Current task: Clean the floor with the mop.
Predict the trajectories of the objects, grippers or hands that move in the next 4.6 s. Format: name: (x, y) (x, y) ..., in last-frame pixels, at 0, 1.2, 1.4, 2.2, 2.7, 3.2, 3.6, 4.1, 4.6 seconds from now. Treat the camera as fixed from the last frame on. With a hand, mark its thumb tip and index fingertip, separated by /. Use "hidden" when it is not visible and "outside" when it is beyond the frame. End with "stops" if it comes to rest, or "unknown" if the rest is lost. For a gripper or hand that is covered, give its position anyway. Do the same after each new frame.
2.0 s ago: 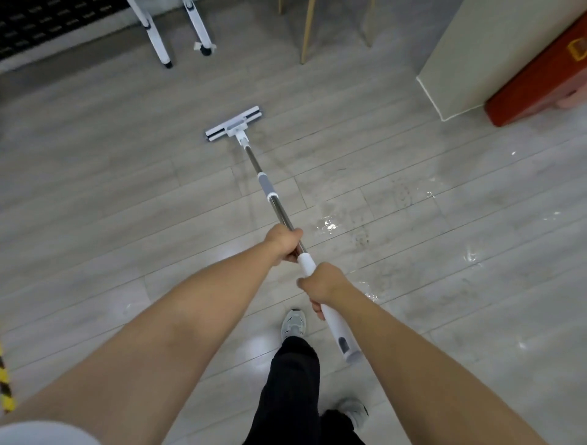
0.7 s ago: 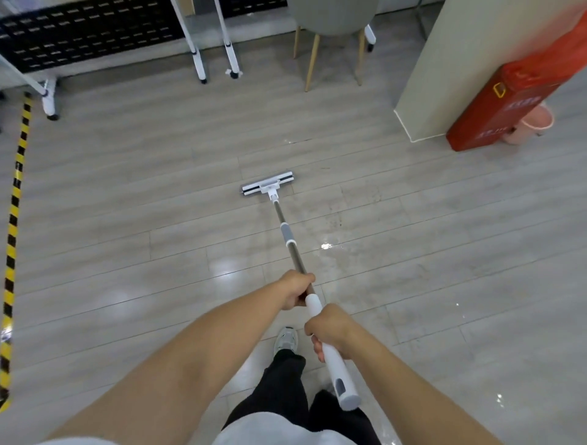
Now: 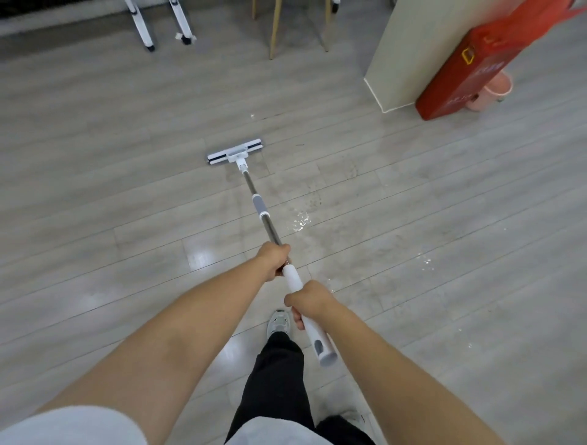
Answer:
white mop with metal pole: (260, 206) outside (356, 429) outside outside outside outside outside outside
left hand: (287, 250)/(288, 256) outside outside outside outside outside outside outside outside
right hand: (292, 306)/(293, 308) outside outside outside outside outside outside outside outside

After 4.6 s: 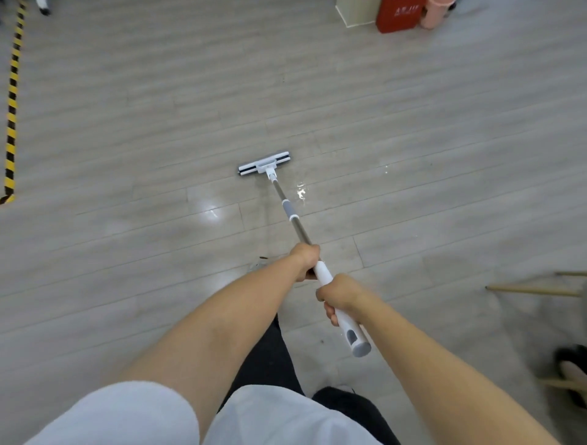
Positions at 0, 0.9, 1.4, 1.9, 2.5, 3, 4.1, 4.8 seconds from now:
white mop with metal pole: (290, 209) (297, 218) (310, 246) (400, 434) outside outside (525, 421) (438, 205)
left hand: (317, 251)/(320, 256) (321, 262)/(322, 267) (331, 290)/(333, 293) outside outside outside outside (452, 246)/(452, 247)
right hand: (326, 298)/(325, 300) (332, 315)/(330, 315) (344, 353)/(342, 352) outside outside outside outside (506, 295)/(502, 293)

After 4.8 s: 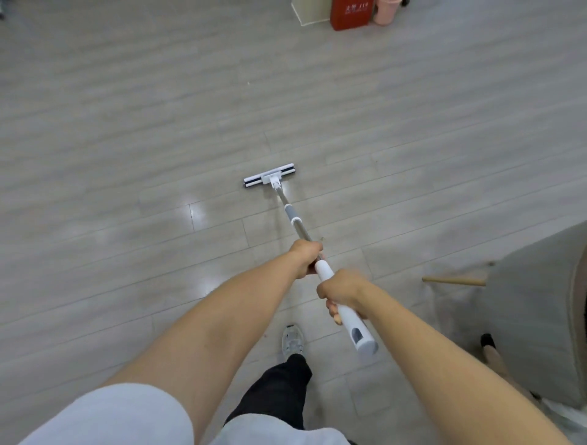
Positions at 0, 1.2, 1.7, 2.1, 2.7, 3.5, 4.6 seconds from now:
white mop with metal pole: (293, 214) (261, 57) outside outside outside outside outside
left hand: (319, 249)/(318, 250) (283, 99)/(282, 99) (248, 29)/(246, 32) outside outside outside outside
right hand: (326, 295)/(327, 293) (286, 101)/(285, 100) (243, 23)/(246, 30) outside outside outside outside

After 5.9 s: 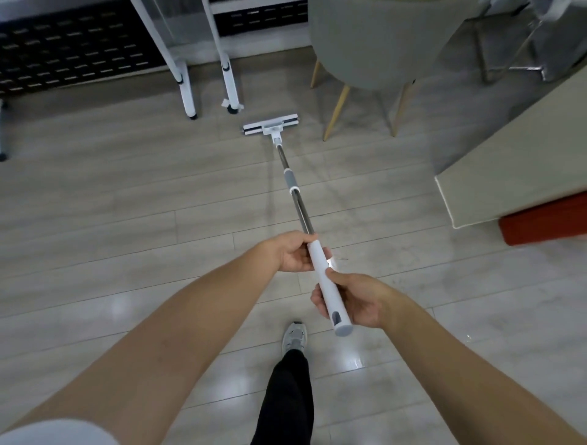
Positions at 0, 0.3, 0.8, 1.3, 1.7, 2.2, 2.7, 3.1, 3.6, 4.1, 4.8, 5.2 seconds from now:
white mop with metal pole: (291, 180) (307, 226) outside (373, 425) (337, 292) (353, 321) outside outside (431, 383) (398, 275) outside outside
left hand: (319, 241)/(321, 247) (341, 288)/(343, 292) outside outside (363, 356)/(365, 361) (385, 384)/(388, 391) outside outside (448, 444)/(426, 404) (411, 316)/(401, 306) outside outside
right hand: (322, 274)/(315, 289) (351, 332)/(344, 354) outside outside (368, 411)/(374, 401) outside/(399, 431) outside outside outside (429, 390)/(430, 345) outside outside

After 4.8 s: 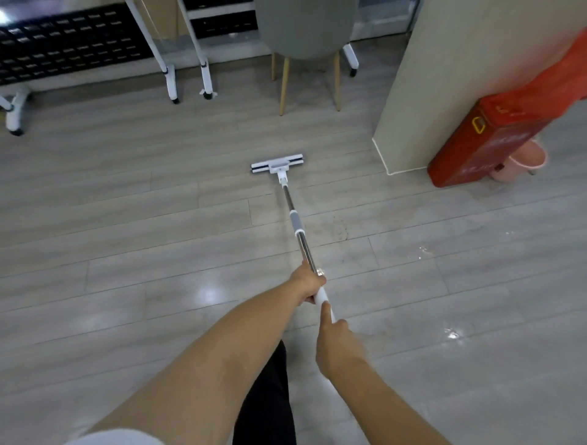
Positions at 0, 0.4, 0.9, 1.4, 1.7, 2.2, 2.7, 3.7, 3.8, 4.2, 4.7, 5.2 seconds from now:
white mop with metal pole: (296, 222) (334, 357) (297, 269) (289, 237) (307, 297) outside outside outside outside outside outside outside
left hand: (323, 280)/(316, 270) outside/(362, 419) (324, 338)/(314, 319) (315, 294)/(310, 280) (338, 356)/(330, 338) outside outside outside outside outside outside outside
right hand: (330, 339)/(332, 299) outside (339, 439)/(336, 374) (324, 365)/(324, 316) outside/(355, 395) outside outside outside unknown

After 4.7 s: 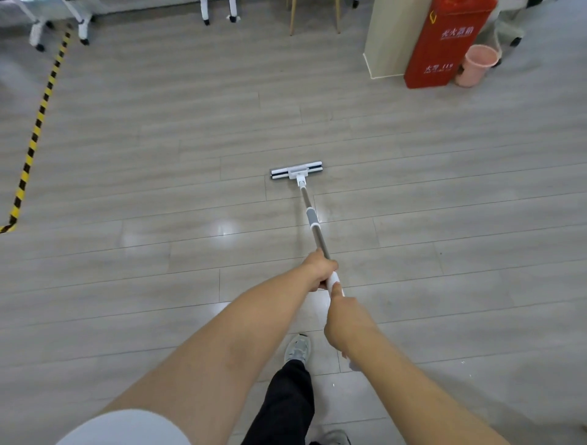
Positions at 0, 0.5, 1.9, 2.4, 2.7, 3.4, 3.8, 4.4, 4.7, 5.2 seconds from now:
white mop with metal pole: (313, 217) (295, 172) outside (335, 364) (338, 351) outside outside outside outside (373, 433)
left hand: (334, 266)/(331, 260) (313, 216)/(311, 211) outside (355, 413)/(352, 396) (360, 401)/(355, 387) outside outside outside outside outside
right hand: (342, 321)/(340, 277) (313, 249)/(314, 220) outside outside outside outside outside outside outside outside

